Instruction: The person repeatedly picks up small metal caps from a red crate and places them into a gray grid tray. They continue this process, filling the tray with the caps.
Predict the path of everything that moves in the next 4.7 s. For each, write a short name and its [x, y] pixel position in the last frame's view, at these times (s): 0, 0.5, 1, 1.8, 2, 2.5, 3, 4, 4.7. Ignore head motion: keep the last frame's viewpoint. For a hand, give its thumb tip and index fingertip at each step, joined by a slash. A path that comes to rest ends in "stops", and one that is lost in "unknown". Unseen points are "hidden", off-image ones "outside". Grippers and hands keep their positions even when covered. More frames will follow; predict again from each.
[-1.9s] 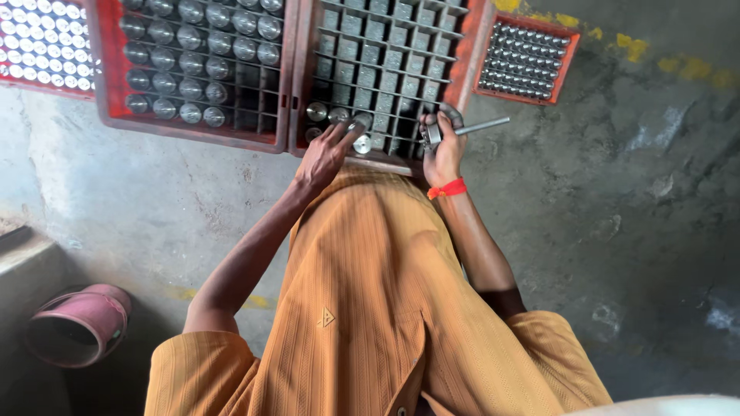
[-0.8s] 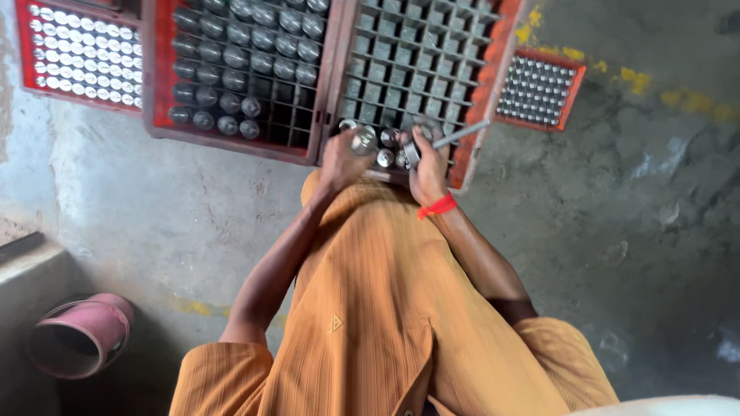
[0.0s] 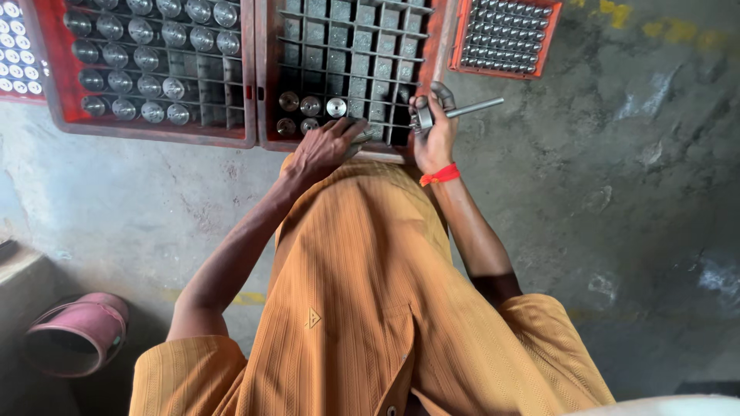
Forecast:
metal gauge tool with rod: [437, 116] [417, 127] [394, 130] [387, 118] [427, 108] [418, 124] [395, 124] [400, 115] [419, 124]
shiny metal cylindrical cap: [361, 135] [347, 127] stops
shiny metal cylindrical cap: [173, 88] [181, 94] [131, 101] [361, 139] [349, 126] [349, 103] stops
shiny metal cylindrical cap: [177, 113] [177, 113] [177, 113] [177, 113] [177, 113] [177, 113] [146, 110] [370, 134] [372, 131]
shiny metal cylindrical cap: [146, 58] [146, 58] [146, 58] [146, 58] [146, 58] [146, 58] [146, 58] [146, 58] [169, 61]
left hand: [357, 144]/[362, 123] [200, 95]/[181, 77] [158, 100]/[135, 81] [371, 159]/[361, 139] [355, 140]/[349, 108] [238, 108]/[239, 100] [176, 118]/[148, 104] [379, 157]/[367, 128] [203, 85]/[190, 68]
right hand: [430, 97]/[432, 88] [409, 107]/[410, 101] [383, 111]/[383, 106] [375, 101]/[375, 92] [420, 87]/[421, 78] [411, 105]/[412, 98] [385, 106]/[386, 99] [390, 97]/[389, 89] [412, 106]/[413, 99]

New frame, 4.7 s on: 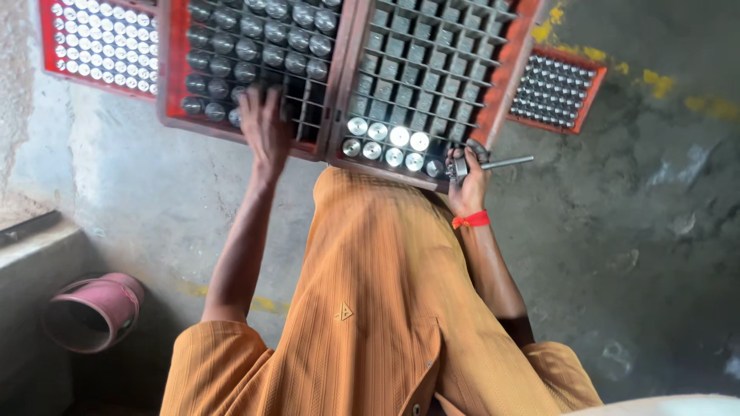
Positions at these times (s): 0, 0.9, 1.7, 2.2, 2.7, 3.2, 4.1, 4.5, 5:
metal gauge tool with rod: [472, 166] [433, 138] [490, 152] [469, 161] [447, 160] [433, 146] [488, 176] [496, 174] [478, 155]
shiny metal cylindrical cap: [269, 83] [374, 136] [428, 150] hidden hidden hidden [449, 171] stops
shiny metal cylindrical cap: [244, 97] [244, 97] [244, 97] [240, 99] [223, 90] [407, 157] [423, 151] [434, 145] [434, 145]
left hand: [287, 106]/[281, 90] [385, 144]/[377, 128] [399, 165]/[437, 147] [257, 107]/[242, 91] [240, 99]/[217, 81] [408, 176]/[403, 158] [407, 167]/[417, 145] [372, 149]/[386, 129] [239, 112]/[214, 97]
right hand: [468, 149]/[469, 143] [425, 120]/[427, 111] [488, 132]/[489, 125] [466, 144]/[467, 138] [439, 143]/[439, 135] [425, 126]/[427, 120] [486, 158]/[490, 151] [491, 158]/[495, 150] [472, 138]/[473, 131]

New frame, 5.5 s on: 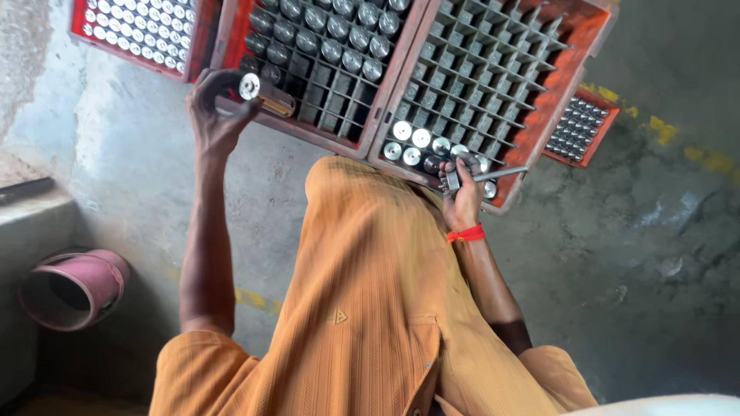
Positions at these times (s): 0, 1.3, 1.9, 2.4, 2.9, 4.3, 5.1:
metal gauge tool with rod: [465, 179] [531, 184] [499, 174] [465, 171] [462, 168] [491, 196] [460, 167]
shiny metal cylindrical cap: [264, 94] [479, 169] hidden hidden hidden [494, 170] [494, 170]
shiny metal cylindrical cap: [282, 61] [282, 61] [277, 56] [310, 63] [441, 173] [407, 111] [407, 111]
shiny metal cylindrical cap: [269, 77] [269, 77] [269, 77] [269, 77] [269, 77] [257, 78] [436, 175]
left hand: [262, 105]/[251, 80] [454, 182]/[491, 175] [290, 60]/[267, 34] [332, 81]/[332, 75] [433, 188]/[431, 173] [262, 86]/[243, 65] [434, 195]/[429, 181]
right hand: [460, 161]/[461, 156] [533, 167]/[538, 160] [497, 156]/[499, 151] [459, 155]/[460, 148] [457, 146]/[460, 141] [499, 177]/[492, 173] [453, 144]/[455, 136]

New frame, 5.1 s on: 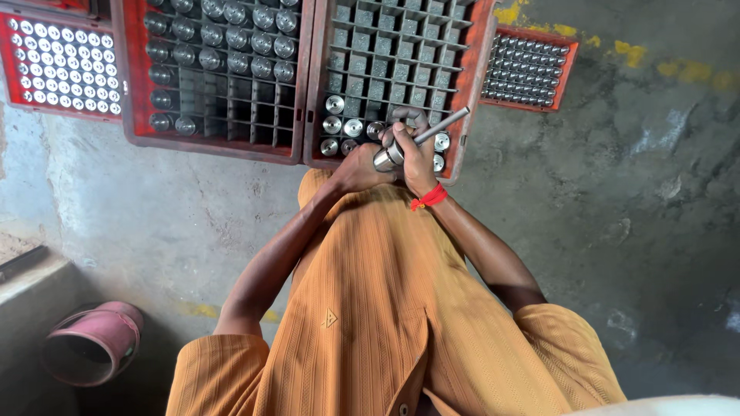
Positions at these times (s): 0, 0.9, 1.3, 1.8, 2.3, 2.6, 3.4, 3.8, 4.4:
metal gauge tool with rod: [408, 144] [439, 150] [431, 150] [407, 132] [430, 136] [453, 135] [429, 150] [406, 131] [444, 133]
shiny metal cylindrical cap: [386, 158] [353, 104] stops
shiny metal cylindrical cap: [185, 126] [183, 120] [158, 129] [361, 146] [386, 154] [369, 110] stops
shiny metal cylindrical cap: [163, 99] [163, 99] [163, 99] [163, 99] [163, 99] [163, 99] [140, 105] [352, 138] [389, 150]
left hand: [394, 178]/[386, 165] [214, 116]/[209, 107] [181, 136]/[156, 128] [368, 152]/[358, 132] [397, 171]/[384, 146] [356, 133]/[377, 108] [167, 104]/[129, 90] [364, 146]/[355, 131] [401, 165]/[393, 141]
right hand: [395, 123]/[395, 114] [432, 129]/[434, 124] [422, 133]/[423, 127] [398, 114]/[399, 105] [422, 116]/[422, 109] [448, 114]/[451, 107] [420, 131]/[421, 123] [396, 114]/[397, 106] [437, 111]/[439, 106]

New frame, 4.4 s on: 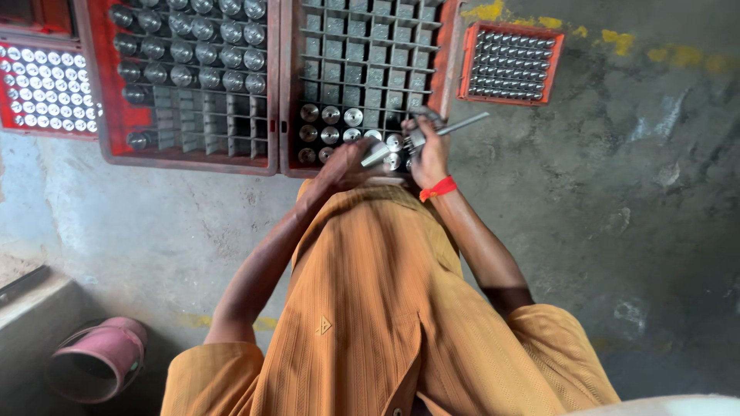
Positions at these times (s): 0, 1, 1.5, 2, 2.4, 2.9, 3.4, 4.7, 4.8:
metal gauge tool with rod: [428, 135] [421, 141] [397, 144] [399, 149] [465, 140] [446, 156] [421, 149] [429, 143] [458, 136]
shiny metal cylindrical cap: [375, 155] [375, 119] stops
shiny metal cylindrical cap: [139, 140] [130, 144] [237, 105] [378, 162] [390, 128] [396, 120] stops
shiny metal cylindrical cap: [256, 83] [256, 83] [256, 83] [256, 83] [256, 83] [256, 83] [256, 83] [401, 159] [400, 149]
left hand: [387, 169]/[378, 145] [146, 132]/[131, 128] [260, 113]/[257, 99] [385, 179]/[377, 159] [387, 147]/[406, 122] [347, 143]/[358, 123] [260, 82]/[250, 56] [413, 182]/[404, 155] [409, 163]/[401, 134]
right hand: [419, 114]/[420, 109] [413, 124]/[413, 117] [386, 129]/[386, 120] [384, 131]/[384, 126] [459, 120]/[464, 112] [439, 137]/[441, 131] [412, 132]/[414, 126] [421, 122]/[421, 114] [451, 111]/[454, 104]

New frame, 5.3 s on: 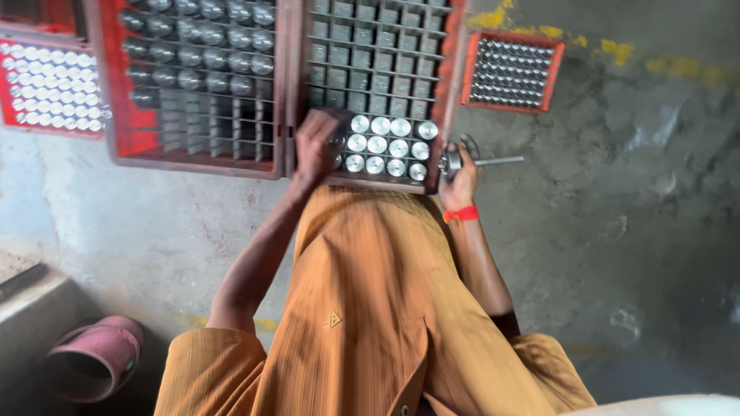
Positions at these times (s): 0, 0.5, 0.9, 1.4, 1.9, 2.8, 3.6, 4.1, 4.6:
metal gauge tool with rod: [465, 162] [428, 163] [392, 148] [384, 146] [428, 137] [390, 140] [443, 121] [427, 147] [414, 158]
shiny metal cylindrical cap: [262, 66] [250, 69] [311, 126] [365, 166] [316, 93] stops
shiny metal cylindrical cap: [240, 86] [240, 86] [240, 86] [240, 86] [240, 86] [317, 127] [344, 118] [348, 95] [348, 95]
shiny metal cylindrical cap: [143, 98] [143, 98] [143, 98] [143, 98] [143, 98] [143, 98] [143, 98] [143, 98] [166, 86]
left hand: [340, 128]/[348, 115] [274, 67]/[246, 41] [326, 126]/[328, 130] [377, 185]/[365, 164] [308, 113]/[321, 87] [337, 137]/[329, 125] [347, 133]/[336, 101] [207, 89]/[193, 70] [184, 86]/[150, 69]
right hand: [460, 144]/[464, 135] [421, 143]/[424, 137] [382, 130]/[384, 122] [371, 131]/[369, 124] [421, 115]/[423, 108] [378, 121]/[379, 113] [434, 100]/[436, 90] [417, 126]/[416, 120] [405, 138]/[405, 130]

